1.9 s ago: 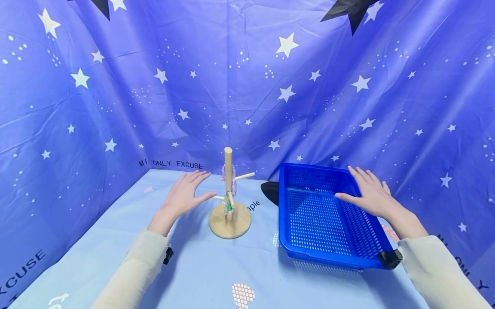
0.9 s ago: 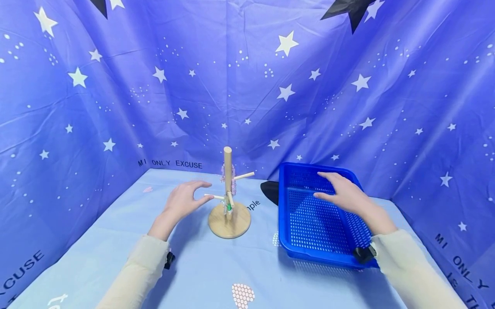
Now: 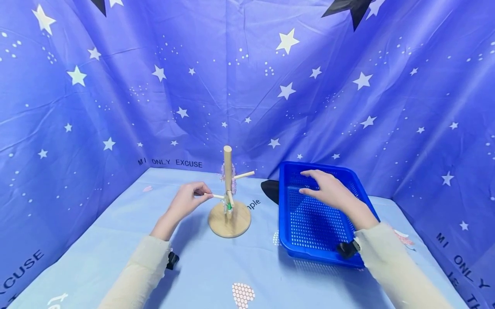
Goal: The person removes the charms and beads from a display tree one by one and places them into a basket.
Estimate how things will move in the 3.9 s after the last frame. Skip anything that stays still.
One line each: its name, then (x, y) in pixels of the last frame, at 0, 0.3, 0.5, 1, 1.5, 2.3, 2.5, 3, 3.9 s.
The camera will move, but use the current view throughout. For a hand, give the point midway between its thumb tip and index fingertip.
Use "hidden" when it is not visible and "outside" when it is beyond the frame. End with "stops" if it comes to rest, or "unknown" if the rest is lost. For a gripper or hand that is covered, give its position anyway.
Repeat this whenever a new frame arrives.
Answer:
right hand: (305, 182) (299, 181) (294, 181) (284, 182) (276, 179) (256, 167) (252, 166) (243, 166) (235, 166)

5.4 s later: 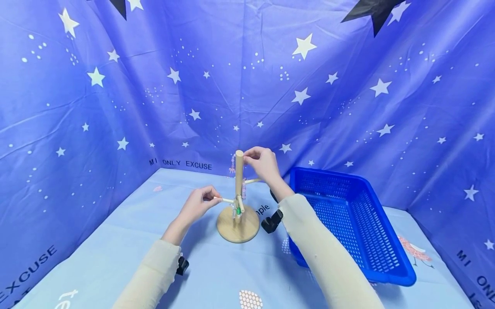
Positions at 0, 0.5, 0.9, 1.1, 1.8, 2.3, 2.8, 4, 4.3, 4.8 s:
pink bead bracelet with charms: (237, 164) (237, 160) (240, 158) (244, 157) (272, 157) (294, 164) (307, 170) (309, 197) (311, 201) (313, 203)
right hand: (246, 157) (246, 152) (248, 148) (252, 148) (283, 148) (305, 154) (319, 161) (319, 189) (322, 195) (327, 194)

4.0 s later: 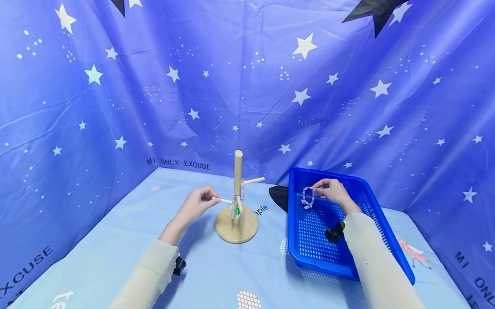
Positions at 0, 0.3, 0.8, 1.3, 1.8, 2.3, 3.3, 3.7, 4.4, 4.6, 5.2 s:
right hand: (318, 190) (321, 195) (326, 195) (327, 189) (325, 182) (319, 176) (301, 175) (293, 176) (278, 180) (274, 183) (262, 191)

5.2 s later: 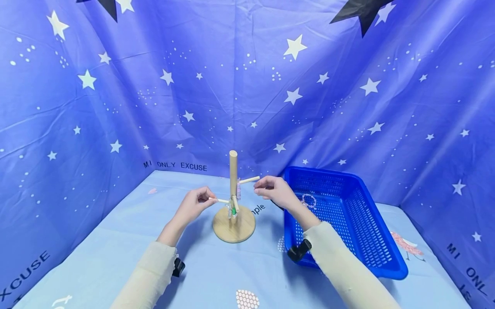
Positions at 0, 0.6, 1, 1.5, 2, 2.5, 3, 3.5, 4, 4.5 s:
lilac bead bracelet with white charm: (239, 190) (239, 190) (239, 190) (239, 190) (239, 190) (240, 190) (241, 190) (243, 189) (247, 188) (252, 186)
right hand: (258, 190) (248, 196) (242, 198) (242, 198) (242, 198) (244, 196) (248, 193) (251, 189) (256, 187) (259, 183)

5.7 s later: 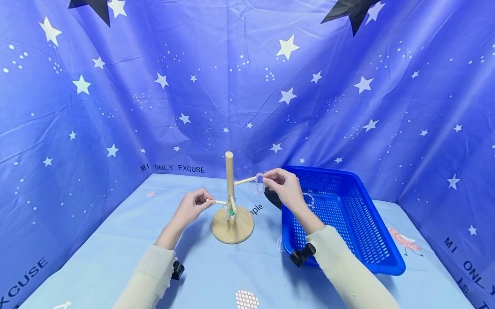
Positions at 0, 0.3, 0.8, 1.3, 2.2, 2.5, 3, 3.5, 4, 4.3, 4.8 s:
lilac bead bracelet with white charm: (260, 183) (262, 182) (268, 180) (275, 179) (288, 178) (293, 178) (303, 180) (310, 182) (315, 188) (319, 193) (322, 198)
right hand: (267, 178) (271, 177) (276, 174) (283, 172) (297, 172) (302, 173) (312, 174) (321, 176) (327, 183) (330, 189) (335, 194)

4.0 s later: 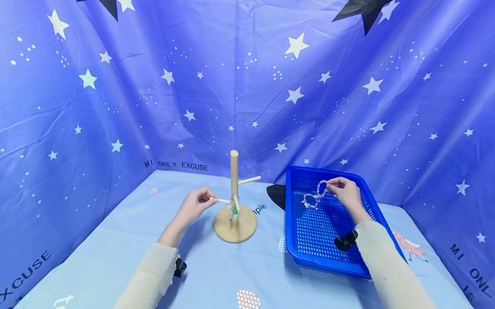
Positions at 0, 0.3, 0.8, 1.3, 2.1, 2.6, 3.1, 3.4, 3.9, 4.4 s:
lilac bead bracelet with white charm: (321, 190) (324, 195) (327, 200) (321, 207) stops
right hand: (332, 185) (335, 191) (339, 196) (340, 193) (330, 182) (316, 181) (301, 184) (292, 187) (278, 190) (267, 193)

